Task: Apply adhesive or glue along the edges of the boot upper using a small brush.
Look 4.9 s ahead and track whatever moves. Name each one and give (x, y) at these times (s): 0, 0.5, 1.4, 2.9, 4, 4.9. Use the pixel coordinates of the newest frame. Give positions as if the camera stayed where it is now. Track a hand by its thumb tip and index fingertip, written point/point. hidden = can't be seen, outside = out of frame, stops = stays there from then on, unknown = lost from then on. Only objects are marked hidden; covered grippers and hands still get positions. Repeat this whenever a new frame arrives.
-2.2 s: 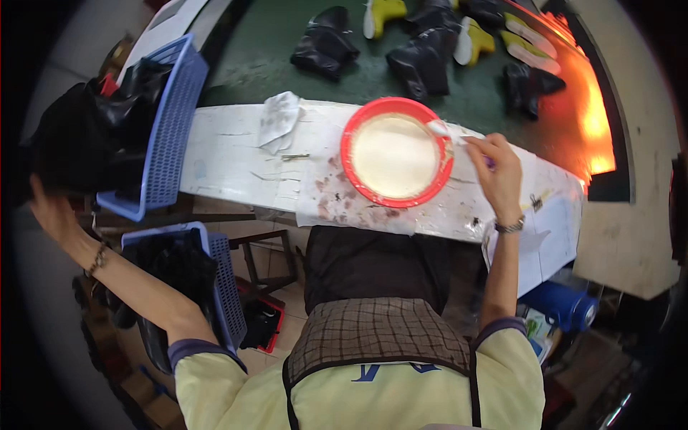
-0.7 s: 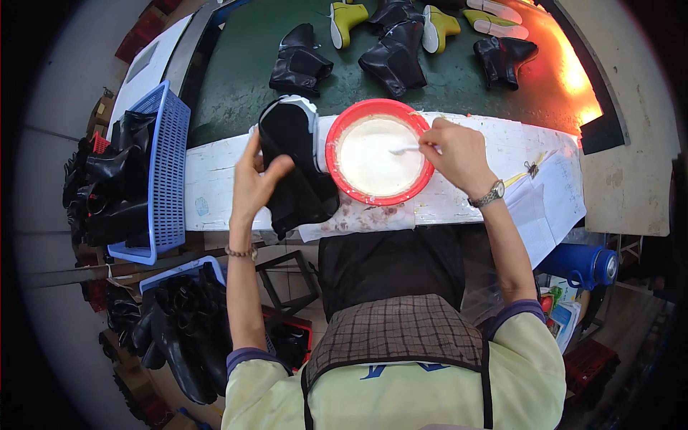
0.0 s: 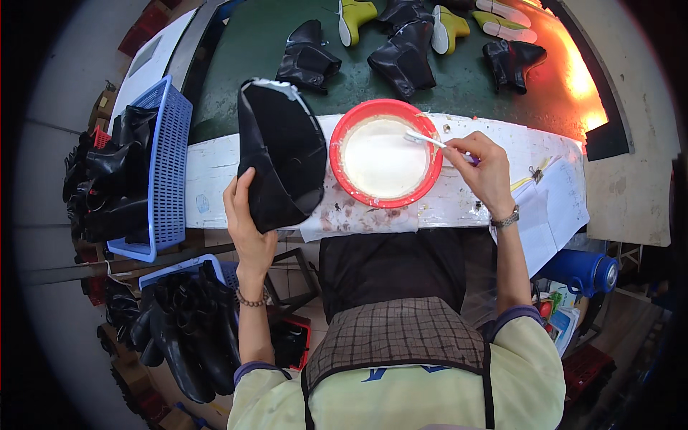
white and purple toothbrush: (441, 145) (434, 104) (429, 141) (357, 142) (470, 117) (475, 118)
black leather boot upper: (279, 156) (342, 154) (298, 127) (388, 228) (285, 18) (328, 6)
left hand: (266, 211)/(251, 169) (329, 218)/(290, 184) (281, 176)/(247, 143) (335, 248)/(341, 225) (271, 45)/(266, 26) (317, 41)/(292, 41)
right hand: (449, 150)/(449, 144) (443, 119)/(445, 106) (436, 149)/(438, 142) (383, 143)/(379, 128) (459, 127)/(458, 126) (462, 129)/(460, 125)

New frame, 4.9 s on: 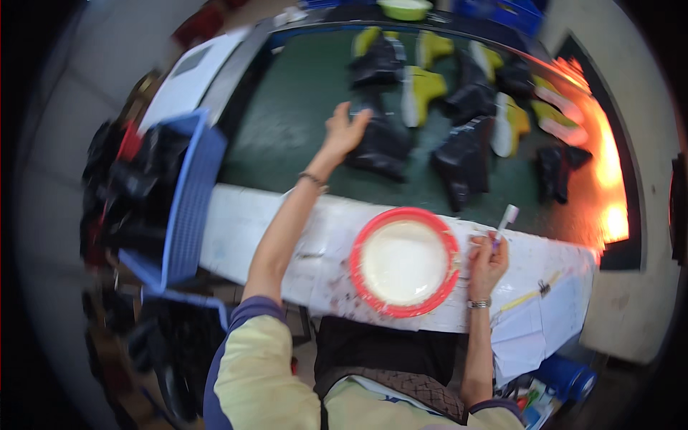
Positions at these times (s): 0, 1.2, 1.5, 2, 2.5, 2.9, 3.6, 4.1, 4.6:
white and purple toothbrush: (502, 228) (455, 237) (440, 266) (420, 269) (409, 283) (443, 263) (436, 281) (437, 284) (429, 298)
black leather boot upper: hidden (243, 229) (314, 255) (316, 301) (318, 283) (327, 261) (317, 264) (327, 259) (322, 235)
left hand: (366, 113)/(340, 101) (204, 198)/(196, 185) (336, 266)/(312, 209) (308, 284)/(309, 268) (300, 263)/(296, 247) (325, 319)/(301, 238) (311, 320)/(268, 264) (335, 336)/(248, 288) (321, 303)/(260, 272)
right hand: (487, 238)/(487, 232) (455, 255)/(460, 243) (446, 263)/(451, 262) (439, 276)/(441, 264) (425, 284)/(425, 276) (453, 265)/(455, 260) (446, 286)/(449, 279) (446, 293)/(452, 284) (440, 302)/(443, 295)

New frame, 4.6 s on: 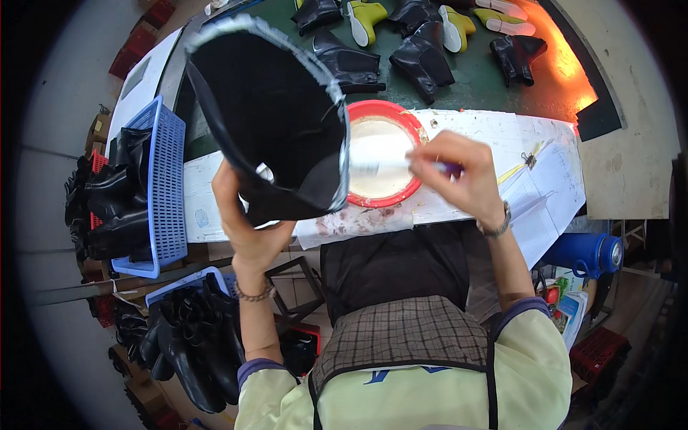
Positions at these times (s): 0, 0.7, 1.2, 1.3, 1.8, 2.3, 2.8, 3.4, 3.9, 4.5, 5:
white and purple toothbrush: (403, 166) (403, 141) (365, 138) (363, 140) (351, 141) (438, 92) (452, 102) (462, 104) (455, 99) (457, 99) (379, 80)
black leather boot upper: (274, 124) (291, 209) (349, 226) (358, 227) (354, 225) (278, 146) (260, 67) (288, 22) stops
black leather boot upper: hidden hidden hidden hidden hidden hidden (106, 186) (106, 186) (110, 189) (85, 179) (332, 207)
left hand: (297, 207)/(221, 168) (266, 252)/(252, 182) (284, 244)/(285, 177) (290, 238)/(293, 174) (269, 250)/(291, 189) (228, 214)/(265, 167) (260, 84)/(240, 70) (279, 35)/(257, 22) (114, 209)/(112, 186) (77, 187)/(57, 182) (288, 177)/(343, 184)
right hand: (416, 167)/(416, 158) (418, 143)/(414, 132) (389, 135)/(382, 121) (387, 138)/(379, 123) (374, 140)/(364, 126) (444, 115)/(438, 109) (447, 120)/(447, 113) (457, 119)/(455, 122) (451, 110)/(454, 128) (450, 117)/(447, 121) (374, 134)/(369, 112)

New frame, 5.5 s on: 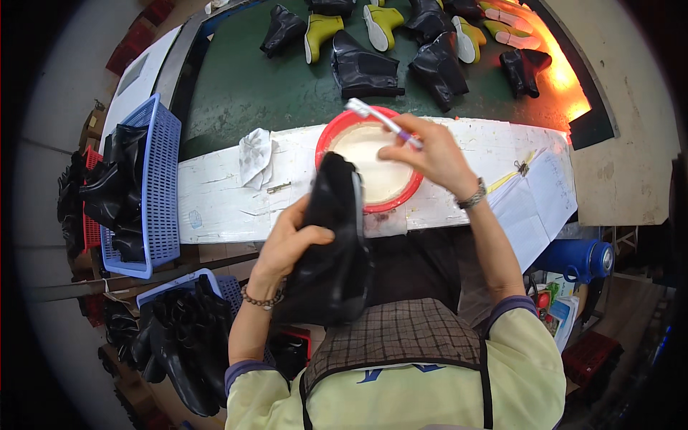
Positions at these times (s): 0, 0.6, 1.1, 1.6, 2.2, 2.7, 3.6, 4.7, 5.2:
white and purple toothbrush: (385, 121) (399, 140) (397, 158) (348, 130) (400, 138) (407, 101) (408, 149) (373, 139) (360, 148)
black leather boot upper: (331, 245) (305, 234) (322, 217) (301, 140) (290, 145) (344, 163) (274, 109) (325, 213) (369, 232)
left hand: (328, 234)/(337, 198) (310, 202)/(329, 211) (295, 185)/(316, 181) (281, 104)/(265, 85) (319, 209)/(247, 147) (343, 249)/(288, 159) (304, 175)/(243, 123) (234, 265)/(289, 217) (265, 250)/(328, 200)
right hand: (382, 152)/(389, 131) (415, 143)/(410, 133) (409, 163)/(406, 152) (343, 161)/(343, 153) (407, 138)/(411, 135) (422, 112)/(423, 104) (417, 158)/(417, 148) (397, 139)/(393, 129) (380, 145)/(377, 134)

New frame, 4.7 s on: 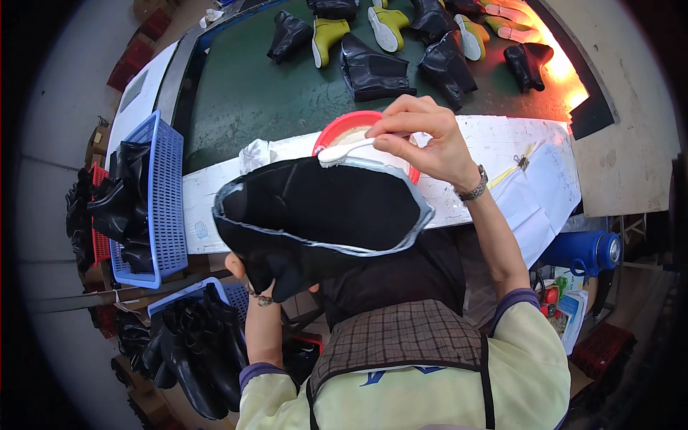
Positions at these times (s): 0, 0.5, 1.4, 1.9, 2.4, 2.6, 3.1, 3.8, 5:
white and purple toothbrush: (361, 144) (348, 154) (451, 110) (457, 111) (433, 92) (354, 94) (370, 121) (388, 158) (349, 184)
black leather boot upper: (317, 220) (353, 238) (279, 84) (295, 83) stops
black leather boot upper: (117, 207) (117, 207) (117, 207) (123, 195) (151, 236) (290, 234) (319, 246) (337, 245) (302, 138)
left hand: (235, 273)/(285, 225) (262, 258)/(321, 207) (294, 99)/(300, 106) (125, 206)/(121, 191) (106, 211)/(133, 193) (274, 187)/(326, 214) (328, 235)/(327, 210) (344, 224)/(344, 204) (335, 201)/(261, 134)
right hand: (385, 142)/(380, 134) (368, 150)/(363, 139) (450, 125)/(449, 119) (453, 125)/(449, 132) (423, 113)/(423, 102) (345, 148)/(337, 106) (372, 138)/(382, 123) (401, 164)/(398, 153) (332, 207)/(323, 193)

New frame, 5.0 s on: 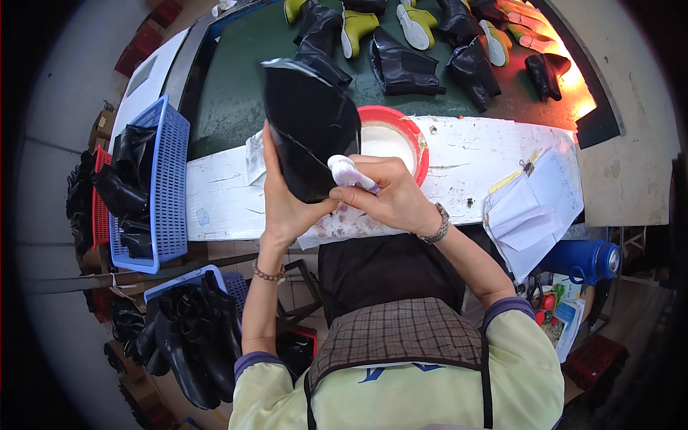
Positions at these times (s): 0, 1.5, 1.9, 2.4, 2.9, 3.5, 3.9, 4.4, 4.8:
white and purple toothbrush: (357, 177) (403, 164) (407, 152) (411, 129) (393, 129) (358, 144) (320, 159) (453, 116) (457, 119)
black leather boot upper: (312, 129) (280, 107) (279, 118) (279, 202) (300, 213) (362, 233) (364, 234) (258, 85) (259, 42)
left hand: (341, 195)/(271, 123) (328, 195)/(245, 149) (306, 190)/(240, 132) (258, 268)/(257, 206) (255, 261)/(274, 199) (285, 254)/(319, 196) (276, 259)/(328, 205) (261, 102)/(249, 79) (256, 67)/(255, 46)
right hand: (338, 199)/(331, 185) (418, 169)/(416, 155) (416, 154)/(414, 147) (420, 133)/(419, 127) (409, 130)/(406, 120) (379, 140)/(373, 126) (338, 153)/(336, 142) (453, 130)/(449, 129) (455, 132)/(451, 130)

